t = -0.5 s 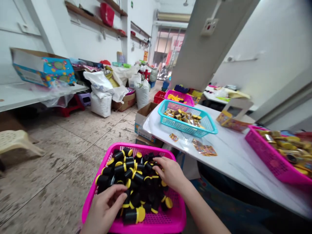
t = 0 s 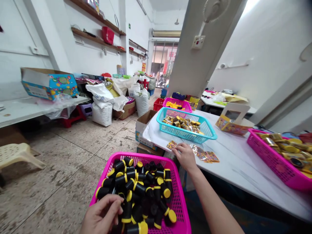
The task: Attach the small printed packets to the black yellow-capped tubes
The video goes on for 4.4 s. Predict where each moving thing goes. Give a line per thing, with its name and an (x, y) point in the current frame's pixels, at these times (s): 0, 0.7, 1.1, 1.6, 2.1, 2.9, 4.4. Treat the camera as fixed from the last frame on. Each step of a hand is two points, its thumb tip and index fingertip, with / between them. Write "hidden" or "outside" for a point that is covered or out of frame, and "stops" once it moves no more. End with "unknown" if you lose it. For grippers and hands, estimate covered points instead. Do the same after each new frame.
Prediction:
small orange printed packet: hidden (182, 147) (156, 157) (146, 176) (141, 173) (141, 182) (117, 181)
small orange printed packet: hidden hidden hidden (149, 185) (180, 144) (176, 147) (176, 147)
right hand: (173, 147)/(173, 148) (176, 142)/(176, 145) (159, 162)/(159, 159) (145, 181)/(148, 184) (175, 144)/(179, 143) (146, 173)/(148, 186) (128, 166)/(133, 162)

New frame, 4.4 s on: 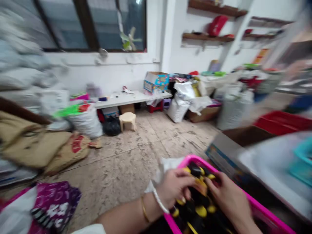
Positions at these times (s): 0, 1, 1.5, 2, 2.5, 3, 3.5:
small orange printed packet: (200, 187) (229, 194) (236, 201) (242, 198) (240, 204) (233, 199) (237, 215)
black tube with yellow cap: hidden (247, 211) (249, 213) (248, 205) (247, 209) (239, 205) (243, 218)
left hand: (198, 180)/(196, 183) (230, 184)/(224, 188) (242, 197)/(236, 197) (262, 212)/(256, 207) (254, 214)/(252, 206) (246, 214)/(243, 202) (242, 210)/(234, 213)
right hand: (208, 180)/(214, 179) (249, 218)/(252, 210) (252, 226)/(255, 208) (255, 221)/(264, 212) (247, 218)/(254, 214) (251, 220)/(248, 208) (248, 231)/(253, 220)

